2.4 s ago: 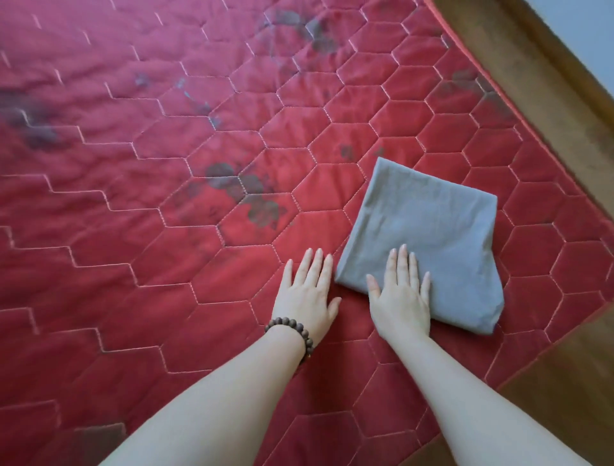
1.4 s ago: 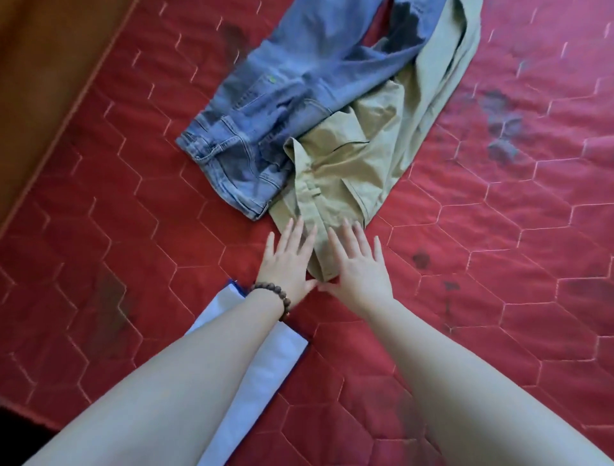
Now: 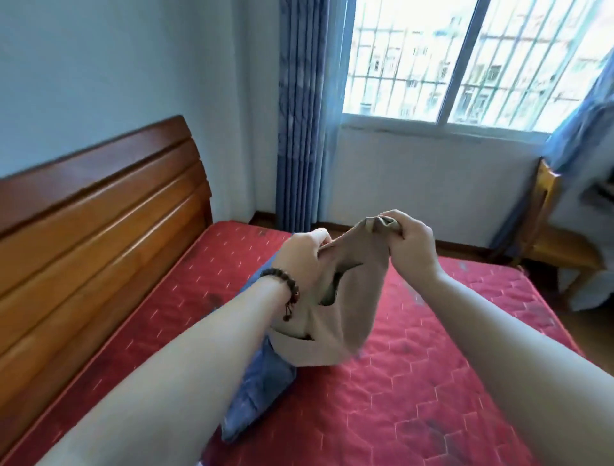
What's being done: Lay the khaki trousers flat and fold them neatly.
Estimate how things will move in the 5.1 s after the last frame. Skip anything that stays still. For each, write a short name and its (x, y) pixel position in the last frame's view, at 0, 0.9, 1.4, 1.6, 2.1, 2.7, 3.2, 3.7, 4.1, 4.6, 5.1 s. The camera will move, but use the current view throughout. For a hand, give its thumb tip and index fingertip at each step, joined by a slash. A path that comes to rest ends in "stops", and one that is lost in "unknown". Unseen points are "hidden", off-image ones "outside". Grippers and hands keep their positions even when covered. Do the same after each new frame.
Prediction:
khaki trousers: (338, 298) (413, 256) (386, 255) (383, 261) (423, 257) (488, 263) (520, 274) (481, 281) (457, 269) (449, 275) (443, 285)
left hand: (336, 252)/(325, 255) (501, 15)/(468, 41) (511, 7)/(488, 31) (525, 3)/(496, 30) (477, 92)/(457, 89) (395, 163)/(434, 114) (362, 182)/(387, 181) (404, 114)/(404, 94) (389, 41)/(384, 8) outside/(386, 5) (377, 22)/(382, 34)
right hand: (388, 235)/(372, 231) (609, 87)/outside (554, 54)/(558, 55) (470, 79)/(479, 66) (586, 2)/(558, 24) outside outside outside outside outside outside

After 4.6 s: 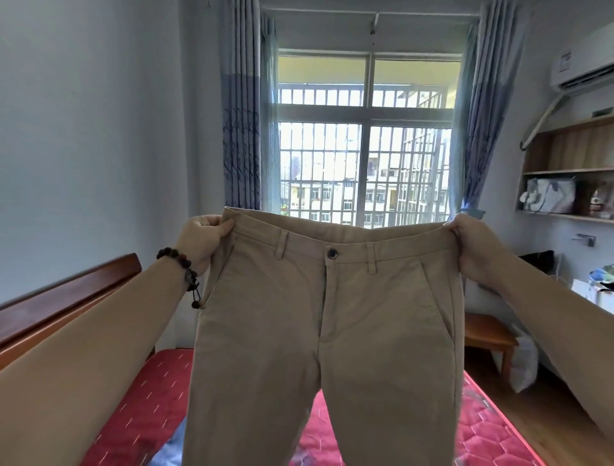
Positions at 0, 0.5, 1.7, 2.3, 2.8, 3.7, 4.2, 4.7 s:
khaki trousers: (324, 360) (327, 372) outside outside hidden hidden hidden hidden
left hand: (234, 222)/(238, 225) (232, 234)/(237, 237) (293, 330)/(277, 344) (160, 393)/(164, 344) unknown
right hand: (440, 230)/(427, 232) (442, 243)/(435, 249) (282, 319)/(290, 327) outside/(366, 417) outside unknown

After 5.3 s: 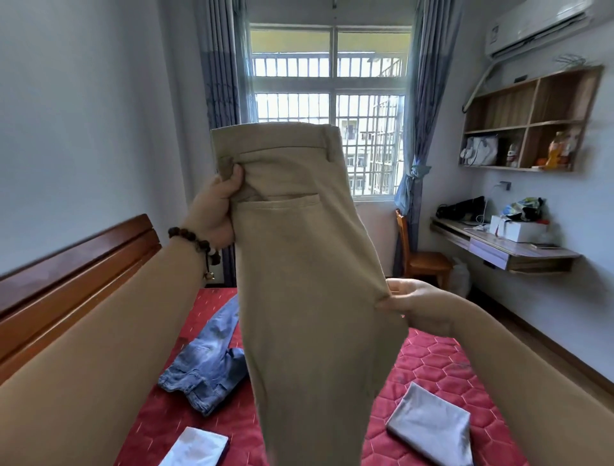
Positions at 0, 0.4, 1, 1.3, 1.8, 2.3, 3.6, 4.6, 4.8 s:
khaki trousers: (312, 322) (320, 339) (332, 361) (350, 384) (346, 366) (327, 340) (340, 377) (340, 394) (339, 404)
left hand: (242, 165)/(259, 165) (273, 224)/(277, 221) (272, 242)/(283, 246) (283, 255)/(293, 246) (308, 277)/(305, 280) (307, 289)/(301, 293) (322, 340)/(313, 333) (339, 405)/(338, 388) (338, 429)/(337, 410)
right hand: (372, 310)/(364, 300) (359, 233)/(354, 226) (386, 218)/(370, 214) (389, 256)/(374, 248) (363, 280)/(367, 276) (344, 293)/(352, 295) (351, 340)/(358, 332) (341, 402)/(342, 390) (341, 428)/(343, 416)

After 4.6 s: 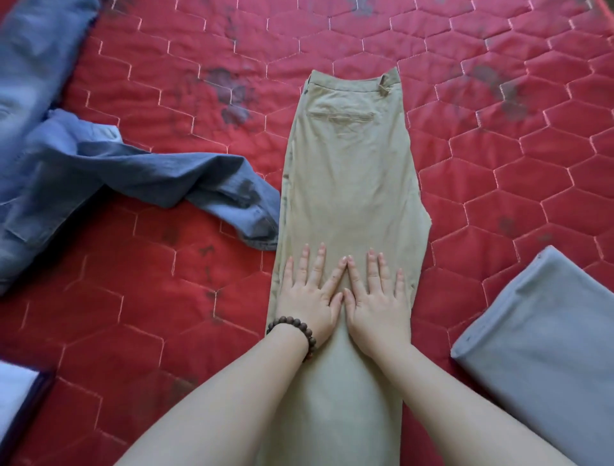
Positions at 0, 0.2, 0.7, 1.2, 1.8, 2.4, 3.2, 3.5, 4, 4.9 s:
khaki trousers: (347, 264) (342, 295) (332, 357) (330, 390) (333, 377) (331, 350) (342, 305) (334, 298) (338, 283) (352, 282)
left hand: (340, 288)/(343, 253) (330, 355)/(333, 317) outside outside (263, 455)/(249, 455) (262, 409)/(251, 406) (281, 292)/(273, 296) (278, 292)/(271, 297) (270, 269)/(260, 278) (299, 244)/(283, 239)
right hand: (347, 288)/(354, 255) (338, 355)/(347, 319) outside/(330, 464) outside outside (322, 451)/(321, 403) (286, 262)/(283, 255) (290, 248)/(281, 248) (299, 309)/(293, 276) (418, 227)/(432, 238)

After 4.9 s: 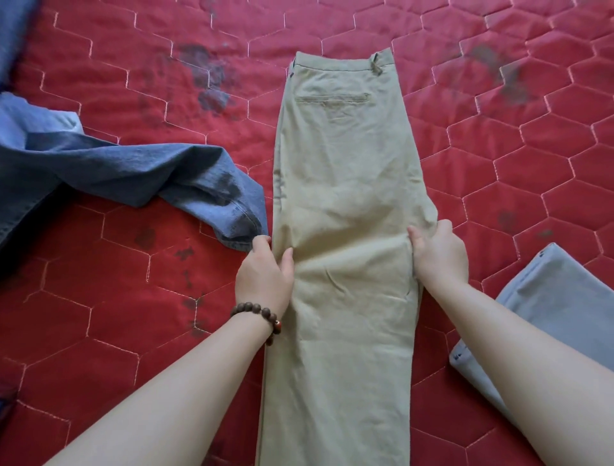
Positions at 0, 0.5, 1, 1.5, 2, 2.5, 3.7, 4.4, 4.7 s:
khaki trousers: (345, 283) (346, 271) (346, 247) (344, 231) (350, 228) (344, 264) (347, 310) stops
left hand: (287, 244)/(270, 239) (278, 190)/(265, 201) (277, 132)/(268, 146) (279, 108)/(270, 97) (340, 130)/(334, 96) (302, 216)/(284, 178) (233, 327)/(229, 334) (275, 320)/(265, 343) (293, 332)/(291, 294)
right hand: (415, 223)/(430, 234) (432, 206)/(441, 217) (408, 144)/(414, 158) (398, 109)/(411, 105) (377, 99)/(386, 73) (377, 203)/(392, 173) (407, 319)/(418, 331) (406, 321)/(414, 337) (384, 324)/(389, 295)

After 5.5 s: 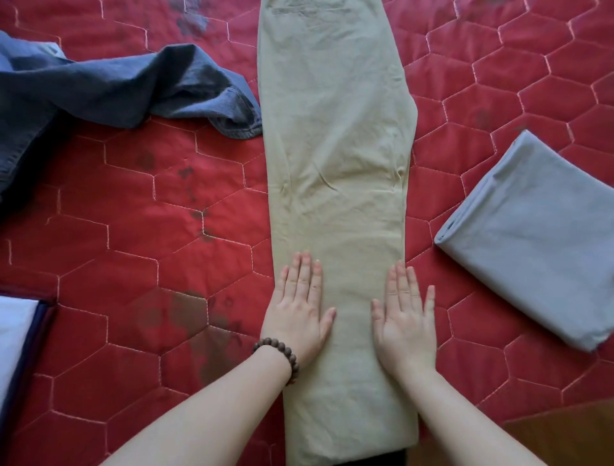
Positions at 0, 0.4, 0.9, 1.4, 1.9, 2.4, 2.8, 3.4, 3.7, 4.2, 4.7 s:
khaki trousers: (341, 221) (340, 229) (340, 245) (340, 251) (341, 212) (340, 206) (336, 166) (331, 133) (330, 133) (329, 108) (336, 106)
left hand: (331, 303)/(312, 260) (340, 387)/(324, 330) outside/(326, 406) (294, 413)/(329, 391) (280, 310)/(294, 341) (299, 246)/(304, 245) (275, 108)/(277, 115) (273, 50)/(270, 21) (277, 53)/(281, 61) (278, 0)/(276, 1) (296, 11)/outside
right hand: (378, 299)/(395, 271) (362, 353)/(373, 316) (394, 419)/(400, 375) (413, 416)/(367, 406) (387, 317)/(377, 335) (397, 244)/(391, 241) (390, 89)/(393, 99) (377, 61)/(378, 49) (362, 55)/(364, 53) (375, 8)/(376, 3) outside

